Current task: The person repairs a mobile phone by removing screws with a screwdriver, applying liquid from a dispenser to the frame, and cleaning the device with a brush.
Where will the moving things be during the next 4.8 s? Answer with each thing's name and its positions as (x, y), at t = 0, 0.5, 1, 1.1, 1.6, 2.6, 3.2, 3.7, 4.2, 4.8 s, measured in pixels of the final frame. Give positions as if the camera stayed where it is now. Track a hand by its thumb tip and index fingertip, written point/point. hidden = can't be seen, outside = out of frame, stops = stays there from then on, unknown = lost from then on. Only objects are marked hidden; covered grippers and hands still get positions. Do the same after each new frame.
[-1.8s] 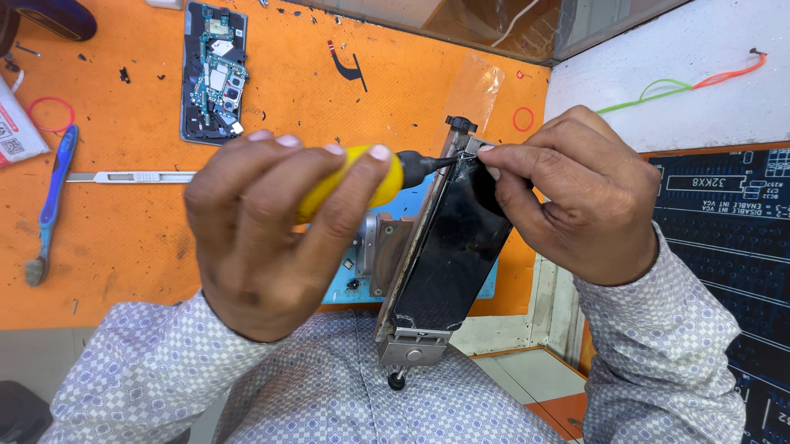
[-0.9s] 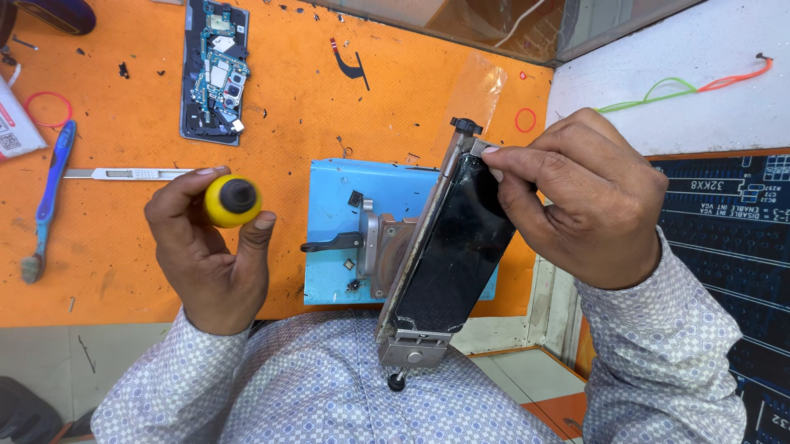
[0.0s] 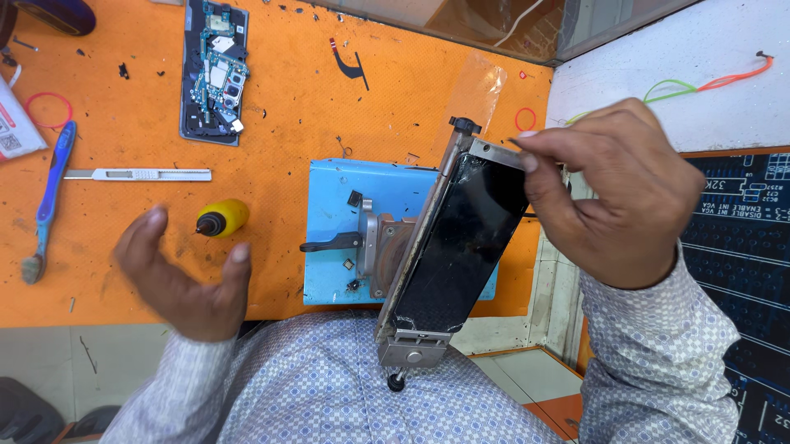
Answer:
yellow squeeze bottle with black nozzle: (222, 218) (222, 218) (222, 218) (222, 218) (222, 218) (222, 218) (222, 218) (222, 218) (201, 208) (216, 183)
blue toothbrush: (51, 197) (51, 197) (51, 197) (51, 197) (51, 197) (17, 189) (324, 398) (557, 170) (540, 160) (511, 147)
small thin black blade: (513, 141) (571, 165) (598, 181) (596, 189) hidden hidden hidden hidden hidden hidden
left hand: (240, 239)/(165, 214) (441, 172)/(442, 152) (486, 162)/(468, 147) (477, 157)/(465, 141) (283, 250)/(262, 253) (63, 223)/(10, 210) (322, 391)/(317, 346) (247, 222)/(167, 181) (236, 208)/(198, 182) (254, 208)/(197, 134)
right hand: (530, 144)/(535, 138) (580, 170)/(597, 167) (602, 189)/(617, 184) (598, 194)/(613, 191) (504, 222)/(503, 215) (517, 206)/(524, 205) (383, 350)/(357, 331) (579, 188)/(574, 151) (570, 175)/(545, 138) (562, 167)/(534, 135)

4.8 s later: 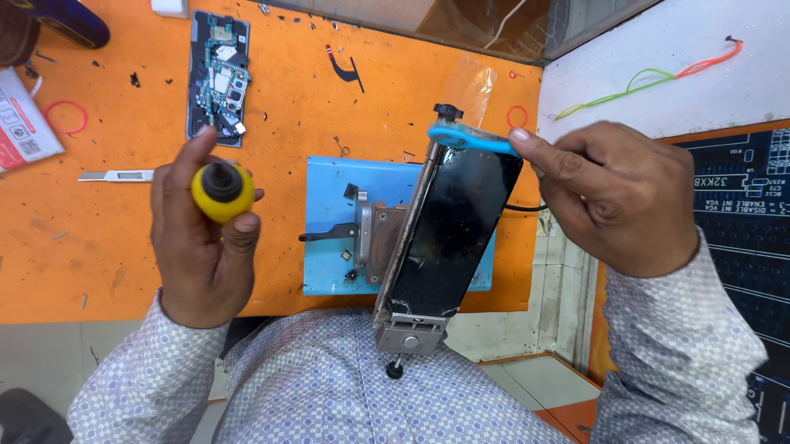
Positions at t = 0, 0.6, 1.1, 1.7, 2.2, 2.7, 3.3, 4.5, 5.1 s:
yellow squeeze bottle with black nozzle: (223, 191) (366, 160) (251, 153) (279, 174) (421, 160) (457, 173) (491, 173) (224, 223) (229, 220)
blue toothbrush: (500, 147) (573, 159) (486, 149) (552, 94) (533, 164) (544, 196) (539, 221) (491, 149) (515, 114)
left hand: (259, 214)/(206, 146) (354, 171)/(353, 119) (298, 179)/(234, 125) (312, 188)/(262, 138) (397, 163)/(420, 121) (424, 166)/(455, 134) (437, 168)/(473, 137) (243, 224)/(196, 208) (228, 241)/(176, 230)
right hand: (555, 167)/(524, 136) (583, 187)/(582, 148) (485, 150)/(484, 126) (551, 136)/(544, 94) (559, 195)/(550, 155) (567, 231)/(558, 190) (566, 247)/(538, 209) (545, 175)/(517, 146) (554, 159)/(523, 124)

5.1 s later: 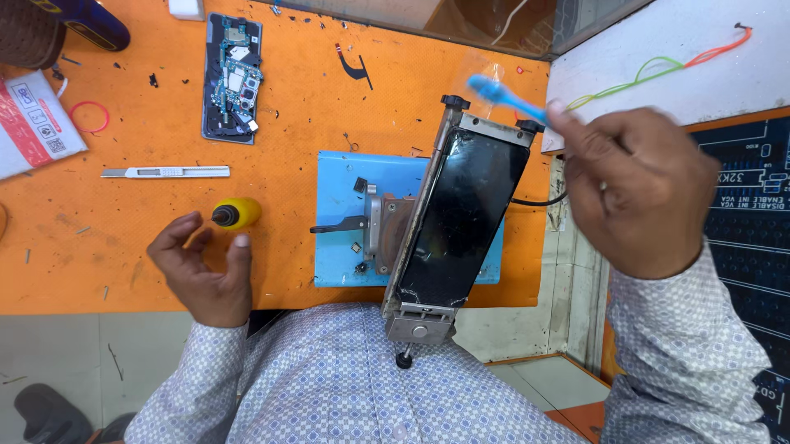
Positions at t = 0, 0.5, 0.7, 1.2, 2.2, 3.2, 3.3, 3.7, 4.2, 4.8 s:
yellow squeeze bottle with black nozzle: (237, 213) (237, 213) (237, 213) (237, 213) (237, 213) (237, 213) (237, 213) (237, 213) (253, 228) (170, 119)
blue toothbrush: (528, 110) (554, 156) (587, 159) (574, 155) (551, 153) (538, 184) (531, 185) hidden hidden hidden
metal swivel clamp with black phone screen: (456, 226) (456, 226) (456, 226) (461, 226) (448, 217) (462, 226) (462, 226) (464, 204) (475, 206) (484, 203)
left hand: (241, 237)/(191, 225) (284, 291)/(277, 294) (327, 328)/(330, 325) (400, 359)/(398, 360) (457, 354)/(454, 343) (371, 335)/(390, 330) (363, 321)/(385, 313) (399, 309)/(412, 304) (279, 229)/(233, 203) (199, 131)/(117, 105)
right hand: (569, 154)/(538, 119) (588, 178)/(580, 148) (599, 186)/(598, 159) (592, 176)/(593, 151) (560, 186)/(563, 151) (563, 198)/(562, 172) (582, 201)/(581, 190) (566, 286)/(537, 285) (563, 280)/(532, 272) (565, 273)/(531, 261)

